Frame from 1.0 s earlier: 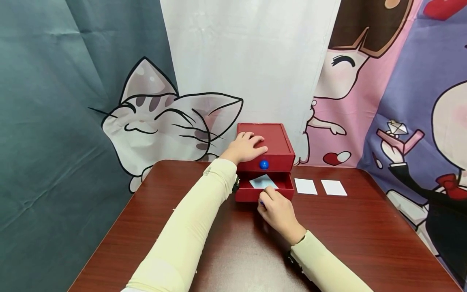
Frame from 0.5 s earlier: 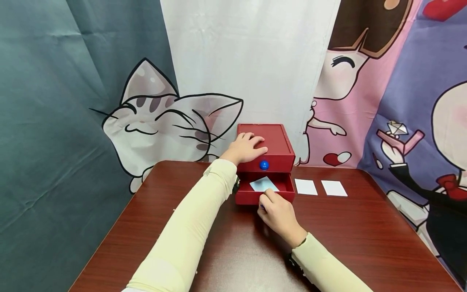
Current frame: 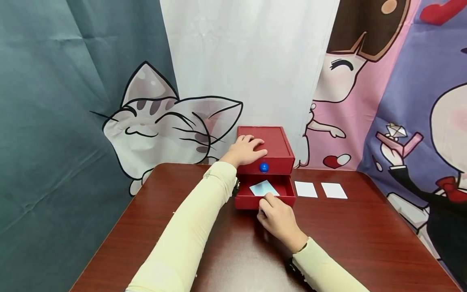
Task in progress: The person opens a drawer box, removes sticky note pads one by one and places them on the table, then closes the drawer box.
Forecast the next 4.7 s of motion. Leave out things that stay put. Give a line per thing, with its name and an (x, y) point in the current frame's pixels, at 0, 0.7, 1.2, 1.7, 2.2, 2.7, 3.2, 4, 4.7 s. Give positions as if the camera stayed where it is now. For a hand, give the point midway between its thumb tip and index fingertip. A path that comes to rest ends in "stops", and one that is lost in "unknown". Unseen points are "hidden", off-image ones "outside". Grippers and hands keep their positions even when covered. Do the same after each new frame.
light blue sticky note pad: (264, 189) (264, 189) (264, 189) (262, 190) (260, 190) (260, 190) (260, 186) (268, 182) (291, 171)
right hand: (264, 211) (260, 211) (272, 184) (265, 193) (261, 196) (259, 199) (264, 192) (275, 181) (302, 166)

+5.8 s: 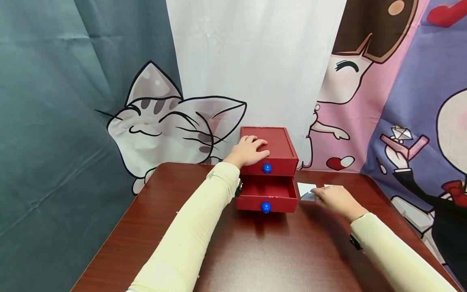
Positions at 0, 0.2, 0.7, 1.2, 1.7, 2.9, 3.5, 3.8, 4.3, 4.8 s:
light blue sticky note pad: (310, 195) (310, 201) (310, 212) (312, 216) (311, 214) (313, 217) (320, 217) stops
right hand: (318, 197) (318, 204) (317, 221) (313, 227) (313, 223) (313, 224) (302, 193) (278, 207) (265, 211) (267, 203)

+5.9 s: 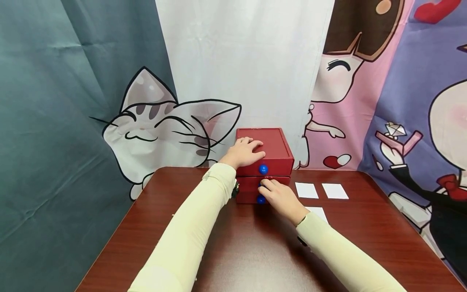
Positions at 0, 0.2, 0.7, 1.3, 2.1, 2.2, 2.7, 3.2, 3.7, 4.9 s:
red drawer with blue knob: (262, 198) (262, 198) (262, 198) (262, 198) (262, 198) (262, 197) (261, 198) (262, 201) (262, 204) (263, 211)
right hand: (262, 193) (261, 193) (262, 191) (259, 193) (258, 202) (257, 203) (257, 204) (257, 212) (259, 217) (260, 227)

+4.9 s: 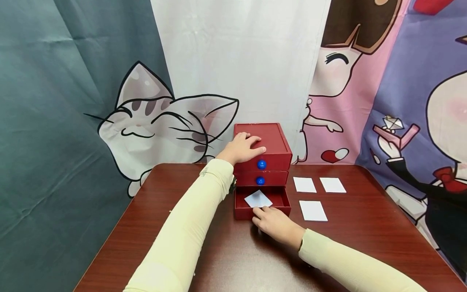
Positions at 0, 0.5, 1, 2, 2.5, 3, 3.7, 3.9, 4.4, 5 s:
pale lavender sticky note pad: (258, 200) (258, 200) (258, 200) (253, 200) (252, 200) (253, 198) (256, 195) (257, 193) (263, 193) (296, 190)
right hand: (259, 223) (258, 217) (255, 203) (259, 203) (257, 203) (259, 205) (263, 201) (264, 201) (268, 198) (300, 192)

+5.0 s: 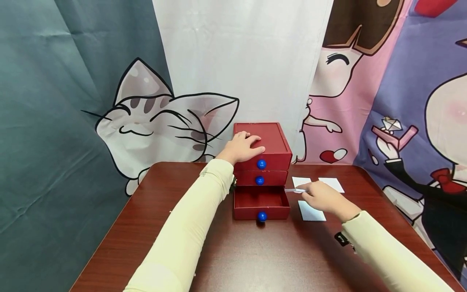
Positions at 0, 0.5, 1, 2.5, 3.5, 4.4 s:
pale lavender sticky note pad: (296, 191) (327, 197) (335, 204) (341, 211) (345, 211) (345, 211)
right hand: (299, 192) (332, 201) (341, 207) (345, 215) (278, 205) (262, 222)

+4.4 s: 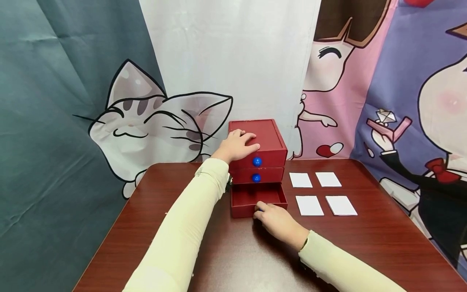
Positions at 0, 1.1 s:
red drawer with blue knob: (259, 203) (257, 193)
right hand: (259, 220) (253, 203)

